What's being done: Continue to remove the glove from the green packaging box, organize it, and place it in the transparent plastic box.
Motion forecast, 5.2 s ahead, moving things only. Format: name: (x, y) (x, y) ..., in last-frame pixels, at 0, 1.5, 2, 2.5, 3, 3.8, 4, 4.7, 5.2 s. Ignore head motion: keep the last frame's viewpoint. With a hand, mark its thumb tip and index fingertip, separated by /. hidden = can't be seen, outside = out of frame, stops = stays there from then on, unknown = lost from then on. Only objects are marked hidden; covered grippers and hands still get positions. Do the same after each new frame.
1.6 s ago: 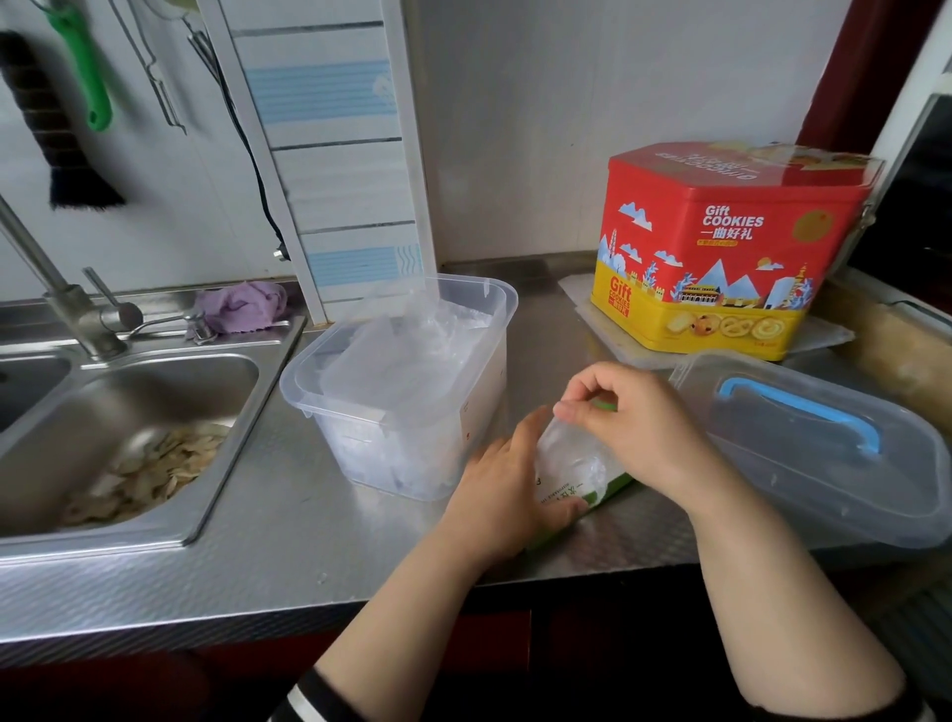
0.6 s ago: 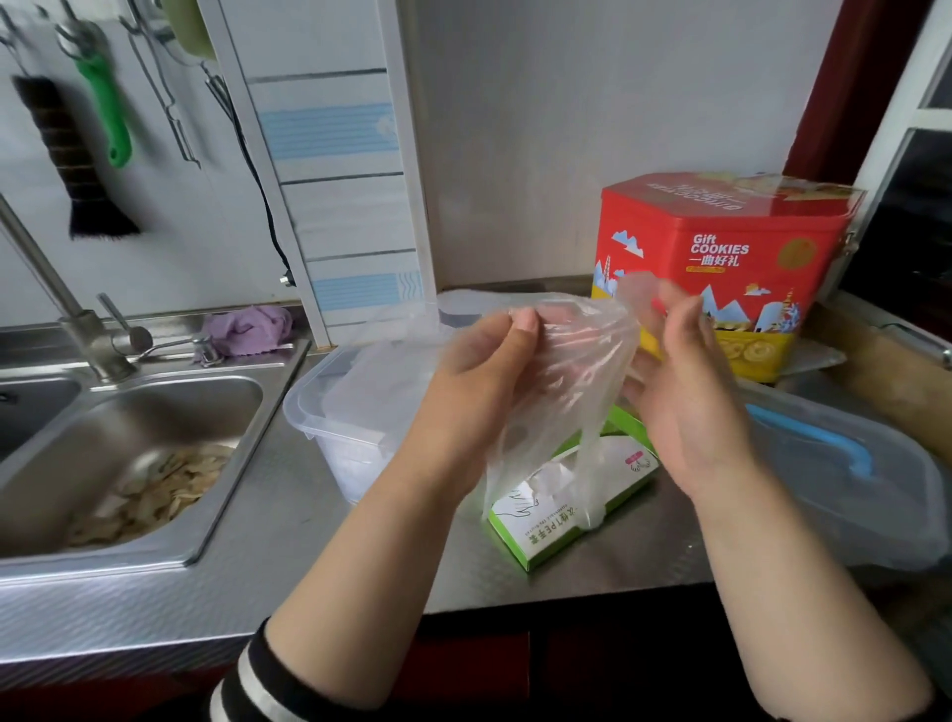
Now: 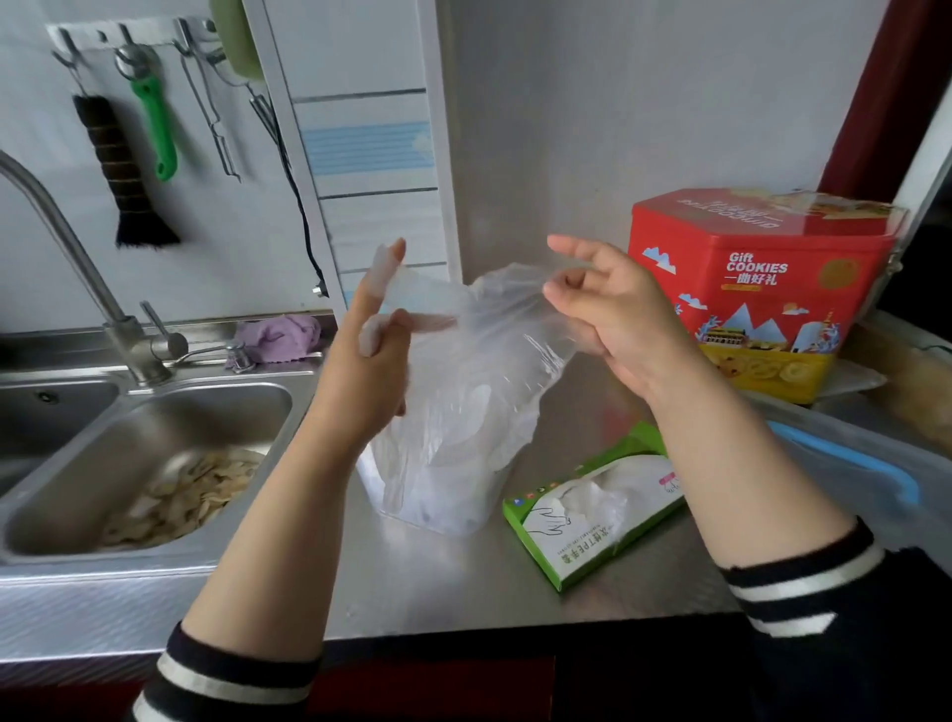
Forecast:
clear disposable plastic glove: hidden hidden hidden hidden hidden (597, 497) (605, 477) (588, 384) (436, 332)
left hand: (396, 314)/(424, 254) (540, 377)/(552, 360) (624, 533)/(589, 453) (620, 535)/(581, 452) (628, 537)/(580, 457) (620, 538)/(578, 450) (619, 536)/(578, 447) (572, 300)/(594, 321) (389, 322)/(441, 304)
right hand: (545, 291)/(549, 245) (587, 486)/(604, 486) (597, 484)/(616, 510) (587, 468)/(600, 486) (600, 470)/(607, 496) (583, 484)/(597, 485) (597, 428)/(602, 430) (648, 346)/(625, 340) (482, 303)/(475, 281)

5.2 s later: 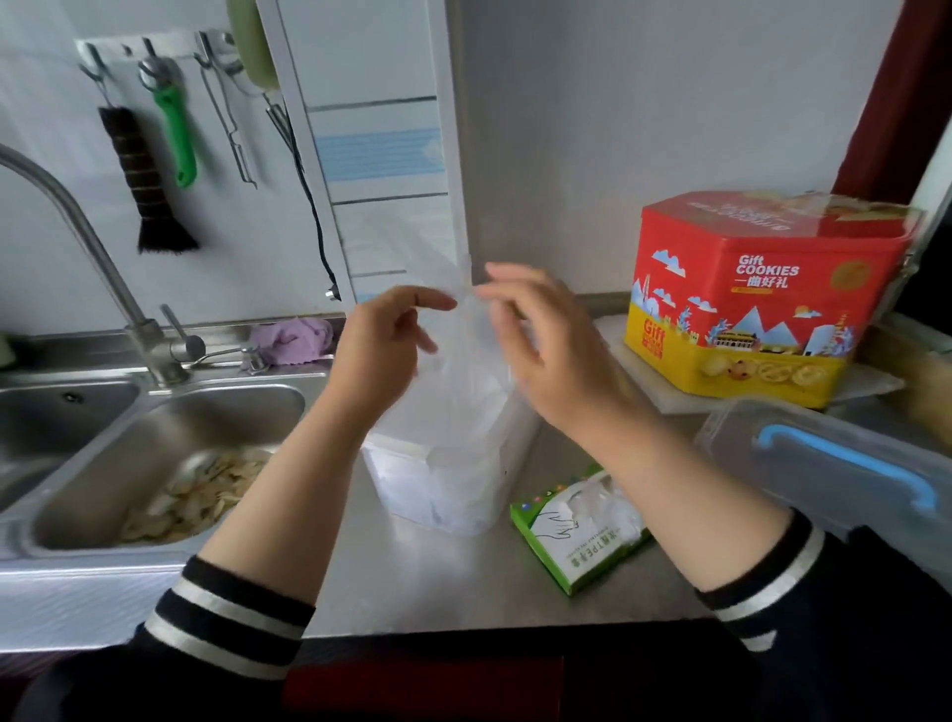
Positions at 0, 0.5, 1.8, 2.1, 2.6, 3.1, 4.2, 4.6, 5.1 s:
green and white glove packaging box: (589, 524) (589, 524) (589, 524) (589, 524) (615, 510) (611, 512) (601, 521) stops
clear disposable plastic glove: (446, 335) (442, 364) (466, 368) hidden hidden hidden hidden hidden hidden
clear disposable plastic glove: hidden hidden hidden hidden hidden (607, 503) (634, 366) (583, 395) (462, 341)
left hand: (400, 325)/(451, 308) (384, 334)/(439, 328) (458, 379)/(439, 365) (629, 507)/(615, 416) (645, 543)/(591, 458) (628, 547)/(585, 463) (607, 432)/(586, 392) (550, 348)/(548, 365) (395, 345)/(404, 316)
right hand: (491, 306)/(484, 285) (469, 276)/(473, 283) (504, 354)/(506, 364) (606, 488)/(623, 497) (606, 484)/(601, 481) (598, 455)/(611, 471) (724, 371)/(698, 362) (674, 335)/(585, 344) (519, 292)/(532, 254)

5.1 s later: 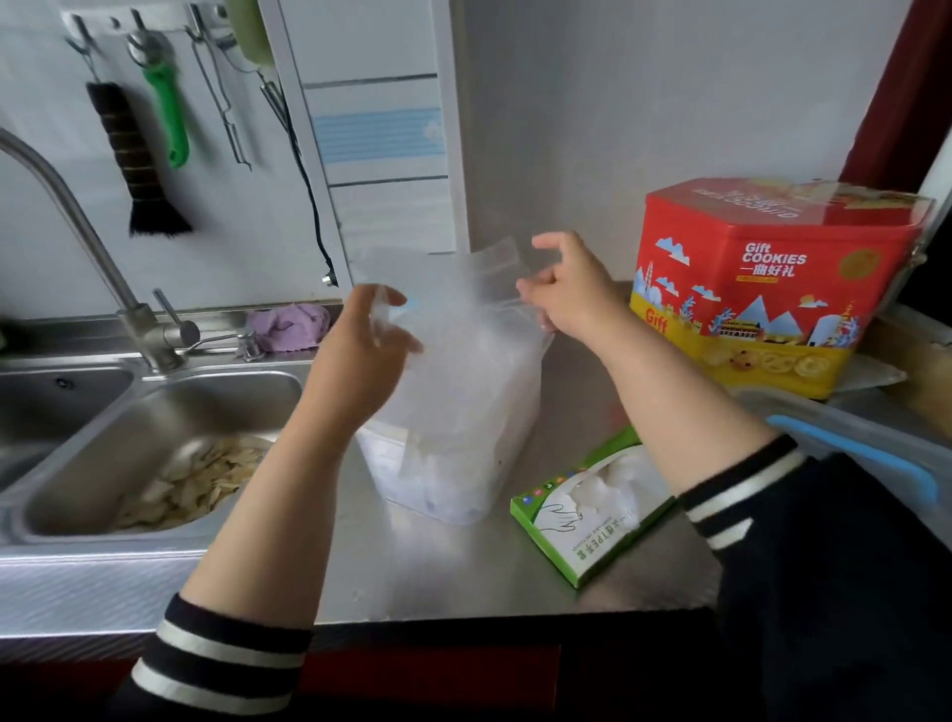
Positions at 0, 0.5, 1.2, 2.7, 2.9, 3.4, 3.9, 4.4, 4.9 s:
green and white glove packaging box: (598, 508) (598, 508) (598, 508) (598, 508) (598, 508) (598, 508) (598, 508) (598, 508) (616, 501)
clear disposable plastic glove: (461, 327) (448, 358) hidden hidden hidden hidden hidden hidden hidden
clear disposable plastic glove: hidden hidden hidden (591, 349) (540, 327) (425, 368) (443, 379) hidden hidden
left hand: (393, 332)/(402, 301) (462, 416)/(469, 369) (573, 409)/(598, 361) (547, 338)/(575, 343) (481, 304)/(475, 285) (381, 362)/(364, 313) (381, 377)/(419, 374) (364, 356)/(396, 316) (611, 513)/(594, 431)
right hand: (519, 278)/(533, 239) (487, 317)/(470, 276) (591, 469)/(623, 487) (689, 335)/(684, 329) (608, 299)/(599, 293) (483, 353)/(477, 353) (455, 343)/(464, 347) (583, 426)/(602, 430) (607, 470)/(605, 460)

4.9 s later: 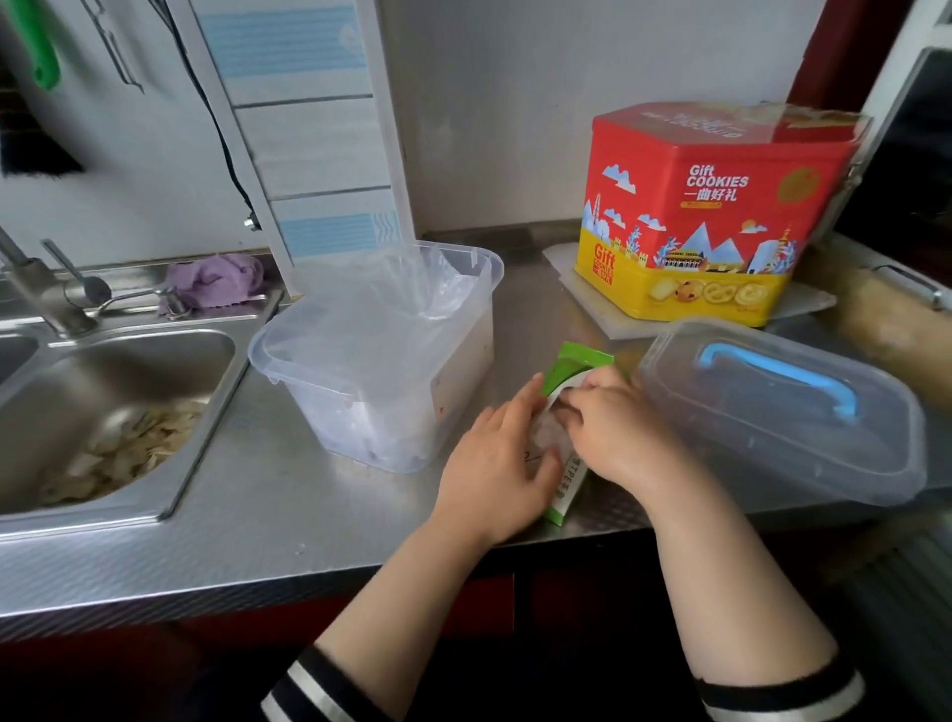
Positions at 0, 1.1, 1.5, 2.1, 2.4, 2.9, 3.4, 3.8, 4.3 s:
green and white glove packaging box: (559, 435) (567, 432) (518, 450) (518, 450) (518, 450) (518, 450) (565, 437) (568, 437) (538, 450)
clear disposable plastic glove: (550, 432) (575, 270) (479, 285) (380, 310) (383, 322) hidden hidden hidden hidden
clear disposable plastic glove: hidden hidden hidden hidden hidden hidden hidden (562, 427) (572, 270)
left hand: (556, 448)/(540, 368) (592, 445)/(546, 359) (428, 247)/(408, 212) (335, 322)/(349, 322) (341, 308)/(347, 311) (490, 292)/(484, 295) (594, 465)/(544, 380) (586, 468)/(546, 378) (574, 408)/(540, 331)
right hand: (555, 407)/(554, 398) (653, 242)/(644, 230) (541, 211)/(532, 205) (406, 313)/(409, 301) (400, 298)/(415, 284) (513, 300)/(530, 314) (553, 401)/(554, 404) (564, 391)/(571, 395) (650, 229)/(658, 213)

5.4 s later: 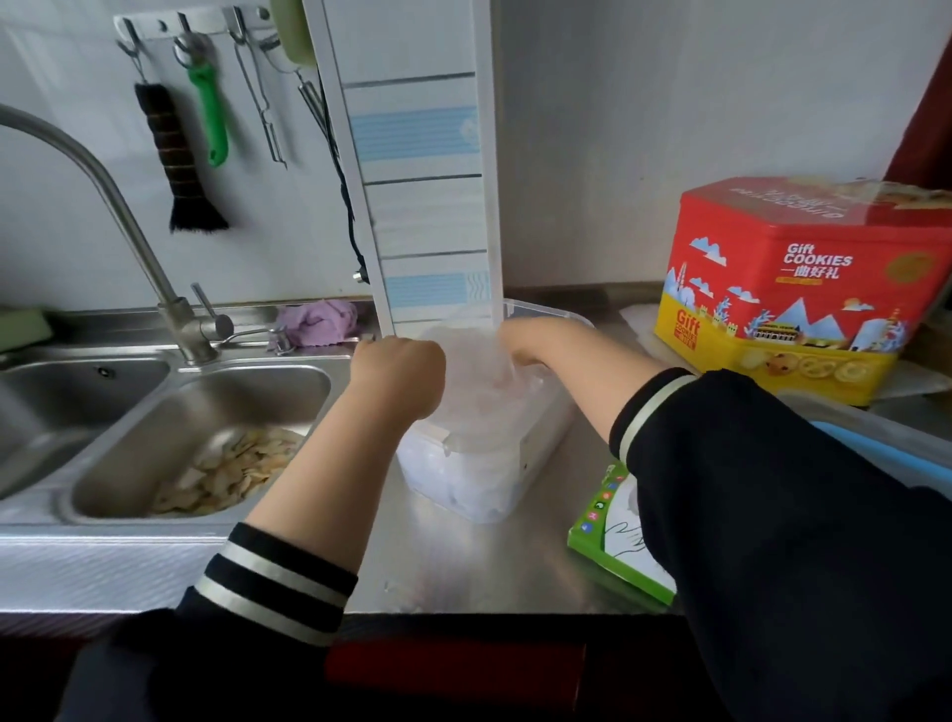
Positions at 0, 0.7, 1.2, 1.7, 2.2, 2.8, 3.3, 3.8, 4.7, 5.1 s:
green and white glove packaging box: (620, 533) (620, 533) (665, 507) (675, 506) (643, 506) stops
clear disposable plastic glove: hidden hidden (661, 500) (666, 339) (613, 349) (521, 369) (480, 307) (401, 313) (428, 219) (472, 330)
left hand: (412, 376)/(433, 376) (653, 459)/(646, 422) (676, 537)/(633, 445) (696, 519)/(647, 430) (566, 326)/(541, 301) (503, 335)/(526, 315) (434, 306)/(445, 325) (195, 285)/(258, 356) (397, 175)/(344, 154) (420, 310)/(401, 308)
right hand: (510, 366)/(507, 362) (639, 486)/(661, 493) (643, 471)/(653, 476) (715, 316)/(723, 291) (707, 293)/(705, 271) (572, 271)/(537, 299) (534, 254)/(539, 246) (510, 243)/(514, 260) (509, 180)/(426, 297) (501, 281)/(513, 254)

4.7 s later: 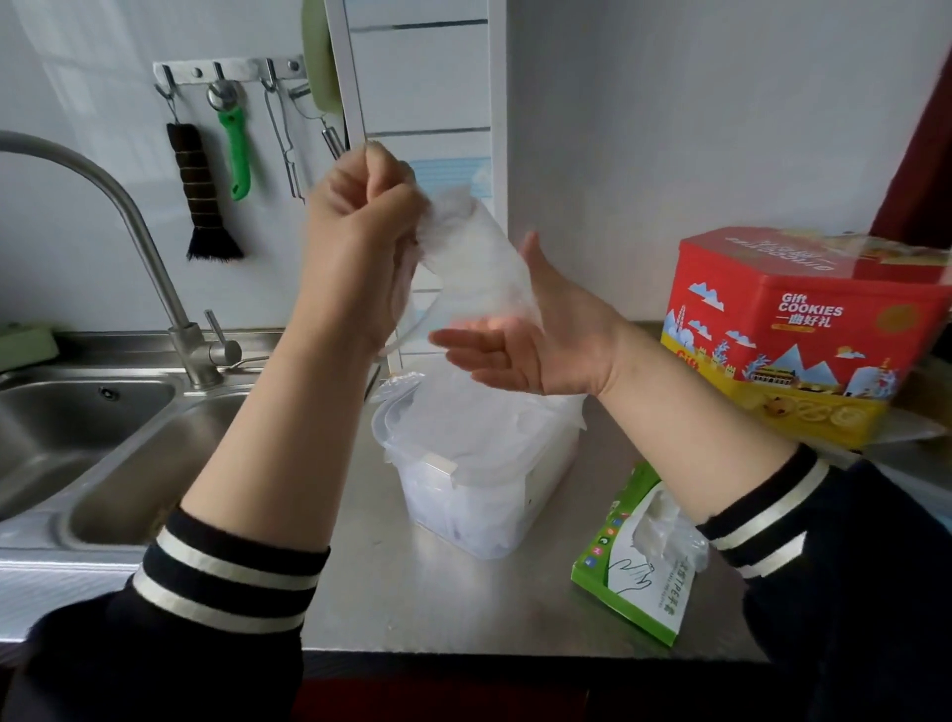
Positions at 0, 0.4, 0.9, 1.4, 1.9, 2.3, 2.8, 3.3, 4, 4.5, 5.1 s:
green and white glove packaging box: (646, 554) (646, 554) (646, 554) (646, 554) (646, 554) (646, 554) (677, 554) (671, 543) (672, 544) (668, 550) (680, 552)
clear disposable plastic glove: (469, 275) (488, 368) (492, 387) (487, 402) (485, 420) (496, 422) stops
clear disposable plastic glove: hidden hidden hidden hidden hidden hidden hidden hidden (659, 522) (664, 512) (698, 440)
left hand: (427, 224)/(385, 208) (435, 345)/(419, 344) (475, 386)/(461, 391) (487, 476)/(497, 399) (485, 463)/(478, 428) (446, 397)/(449, 399) (687, 534)/(655, 470) (709, 584)/(645, 486) (638, 541)/(640, 495) (629, 545)/(636, 494) (568, 418)/(687, 444)
right hand: (526, 229)/(443, 333) (512, 319)/(523, 293) (515, 328)/(528, 317) (512, 424)/(506, 390) (523, 434)/(505, 421) (523, 343)/(525, 354) (643, 493)/(645, 479) (656, 507)/(654, 510) (652, 501)/(650, 510) (649, 478)/(660, 490) (773, 403)/(761, 389)

